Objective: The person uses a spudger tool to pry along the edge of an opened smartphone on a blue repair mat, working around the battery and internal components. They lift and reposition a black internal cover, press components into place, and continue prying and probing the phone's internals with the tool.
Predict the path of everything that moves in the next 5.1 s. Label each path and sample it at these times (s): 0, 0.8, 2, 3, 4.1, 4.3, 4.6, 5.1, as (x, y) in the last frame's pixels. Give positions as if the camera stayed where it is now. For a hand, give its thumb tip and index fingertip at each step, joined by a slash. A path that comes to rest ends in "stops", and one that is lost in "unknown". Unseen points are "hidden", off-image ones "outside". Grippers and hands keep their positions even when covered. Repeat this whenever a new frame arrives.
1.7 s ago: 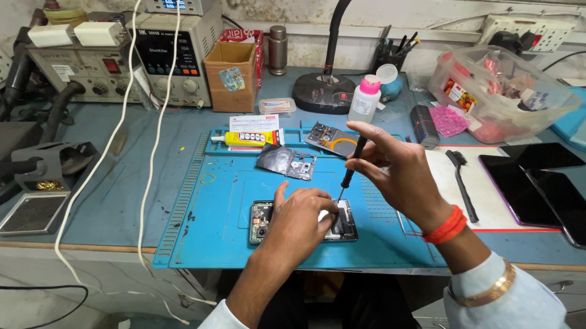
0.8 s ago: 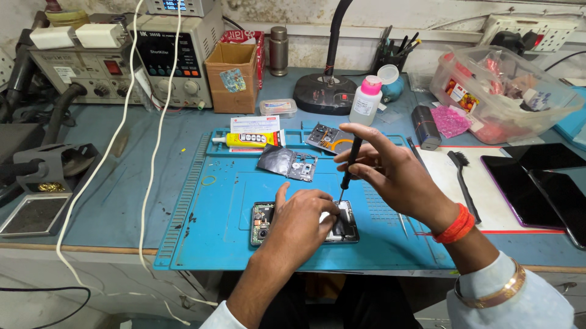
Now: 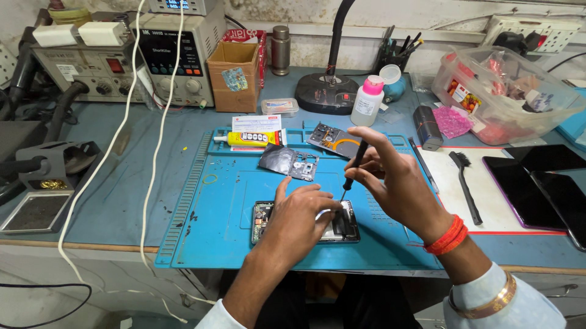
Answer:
black precision screwdriver: (354, 167) (388, 171) (394, 174) (385, 178) (366, 179) (369, 178) (372, 176) (366, 181)
left hand: (333, 216)/(341, 208) (226, 165)/(225, 163) (344, 201)/(341, 191) (349, 218)/(345, 200) (339, 213)/(345, 197) (341, 213)/(346, 202) (345, 217)/(348, 206) (343, 215)/(346, 207)
right hand: (349, 176)/(353, 129) (381, 171)/(416, 139) (388, 176)/(428, 142) (378, 190)/(402, 143) (362, 197)/(361, 145) (364, 189)/(372, 137) (365, 189)/(378, 139) (360, 196)/(358, 145)

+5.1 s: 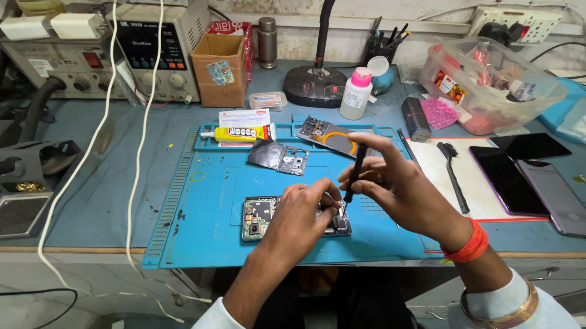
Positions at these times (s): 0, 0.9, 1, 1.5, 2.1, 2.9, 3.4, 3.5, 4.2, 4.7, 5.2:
silver-purple working smartphone: (556, 196) (556, 196) (556, 196) (556, 196) (556, 196) (566, 194) (498, 153) (431, 154) (294, 177) (271, 182) (204, 197)
left hand: (333, 208)/(336, 201) (343, 207)/(339, 194) (343, 206)/(339, 192) (347, 203)/(337, 189) (354, 198)/(352, 158) (373, 197)/(359, 179) (384, 172)/(360, 142) (378, 159)/(353, 133) (241, 121)/(290, 101) (208, 133)/(268, 106) (128, 150)/(206, 120)
right hand: (350, 189)/(347, 137) (352, 183)/(363, 134) (345, 186)/(348, 131) (345, 184)/(362, 134) (411, 169)/(433, 132) (536, 205)/(566, 188) (509, 189)/(492, 155) (457, 187)/(431, 151) (322, 214)/(310, 170) (299, 217)/(286, 180) (241, 223)/(227, 194)

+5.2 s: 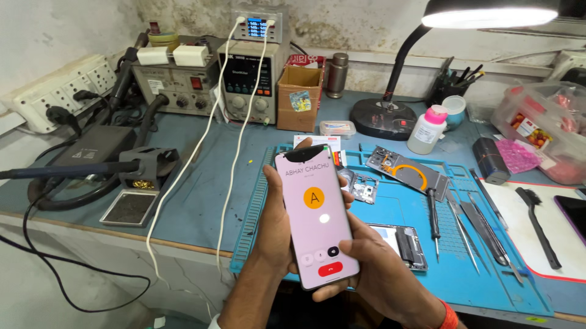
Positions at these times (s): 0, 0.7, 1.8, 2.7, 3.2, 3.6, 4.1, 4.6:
silver-purple working smartphone: (317, 216) (187, 191) (219, 208) (225, 208) stops
left hand: (261, 167)/(318, 147) (141, 144)/(191, 134) (242, 189)/(216, 159) (254, 191)/(229, 161) (254, 197)/(229, 163) (256, 193)/(229, 163) (247, 183)/(225, 151) (358, 247)/(350, 196)
right hand: (341, 244)/(319, 214) (354, 244)/(331, 228) (449, 243)/(424, 231) (522, 233)/(484, 216) (494, 225)/(466, 208) (479, 219)/(456, 203) (455, 222)/(459, 195) (435, 212)/(443, 183)

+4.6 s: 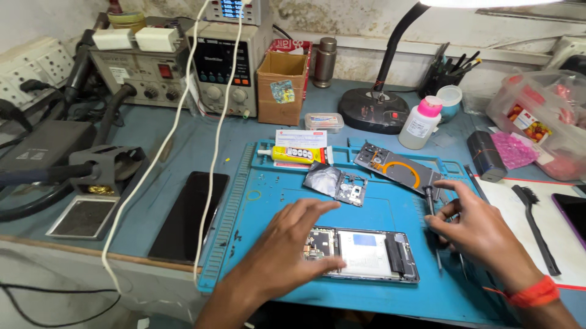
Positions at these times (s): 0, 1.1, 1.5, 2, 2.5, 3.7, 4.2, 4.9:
black precision screwdriver: (433, 223) (464, 206) (470, 210) (470, 213) (471, 212) (473, 213) (472, 219) (479, 229)
left hand: (343, 266)/(334, 204) (330, 278)/(329, 219) (282, 201)/(279, 189) (285, 197)/(281, 194) (286, 192)/(280, 193) (328, 204)/(325, 200) (404, 251)/(410, 218) (414, 268)/(421, 237)
right hand: (428, 217)/(438, 184) (465, 211)/(510, 175) (470, 213)/(516, 182) (472, 215)/(518, 185) (474, 217)/(518, 184) (473, 215)/(521, 187) (473, 223)/(523, 188) (477, 241)/(524, 199)

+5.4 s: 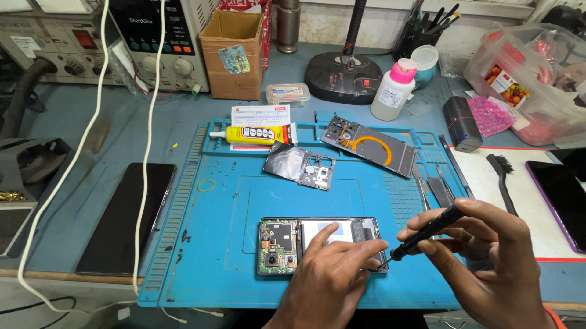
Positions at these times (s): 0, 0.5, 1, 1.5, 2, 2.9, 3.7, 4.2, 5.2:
black precision screwdriver: (425, 232) (414, 232) (409, 234) (403, 243) (403, 240) (402, 234) (400, 236) (398, 244) (398, 238)
left hand: (361, 278)/(381, 245) (360, 278)/(379, 240) (355, 282)/(375, 245) (354, 283)/(371, 253) (181, 169)/(120, 120) (173, 198)/(141, 138) (208, 182)/(201, 161) (232, 198)/(227, 196) (226, 198)/(218, 195)
right hand: (426, 250)/(457, 204) (411, 249)/(445, 195) (412, 252)/(432, 200) (415, 257)/(431, 211) (409, 255)/(419, 205) (408, 251)/(419, 195) (399, 256)/(413, 200) (404, 261)/(415, 206) (395, 250)/(410, 193)

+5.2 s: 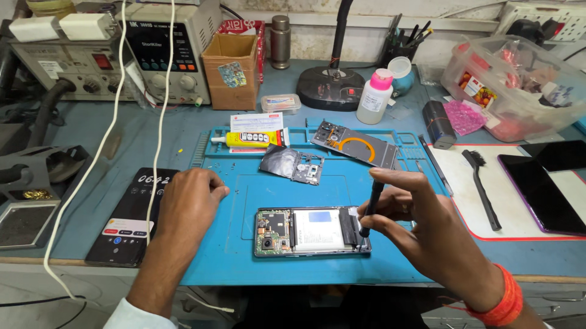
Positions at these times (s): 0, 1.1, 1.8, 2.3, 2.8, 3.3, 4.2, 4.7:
black precision screwdriver: (371, 210) (379, 209) (406, 197) (405, 205) (396, 212) (391, 214) (388, 217) (391, 213)
left hand: (227, 190)/(219, 188) (322, 232)/(319, 216) (356, 247)/(357, 213) (362, 253)/(365, 222) (347, 266)/(373, 219) (343, 256)/(359, 216) (342, 250)/(349, 227) (342, 251)/(349, 229)
right hand: (369, 222)/(378, 171) (379, 223)/(391, 172) (401, 209)/(442, 156) (398, 221)/(433, 164) (395, 227)/(417, 176) (395, 228)/(411, 179) (393, 229)/(404, 184) (389, 224)/(409, 175)

